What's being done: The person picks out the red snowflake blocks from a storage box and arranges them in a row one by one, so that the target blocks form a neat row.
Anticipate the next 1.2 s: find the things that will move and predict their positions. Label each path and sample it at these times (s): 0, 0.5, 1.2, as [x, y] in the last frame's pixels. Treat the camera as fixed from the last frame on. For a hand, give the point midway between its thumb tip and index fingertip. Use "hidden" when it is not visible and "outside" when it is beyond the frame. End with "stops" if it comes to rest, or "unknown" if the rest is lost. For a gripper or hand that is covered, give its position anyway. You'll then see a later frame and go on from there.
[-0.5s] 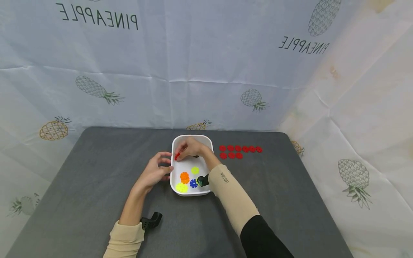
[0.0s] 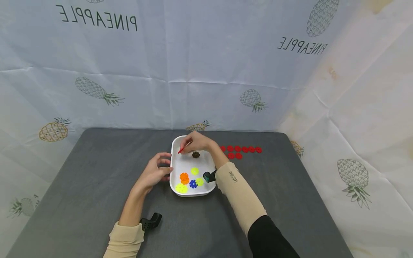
red snowflake block: [181, 150] [200, 138] [242, 146]
right hand: [181, 153] [201, 140] [245, 147]

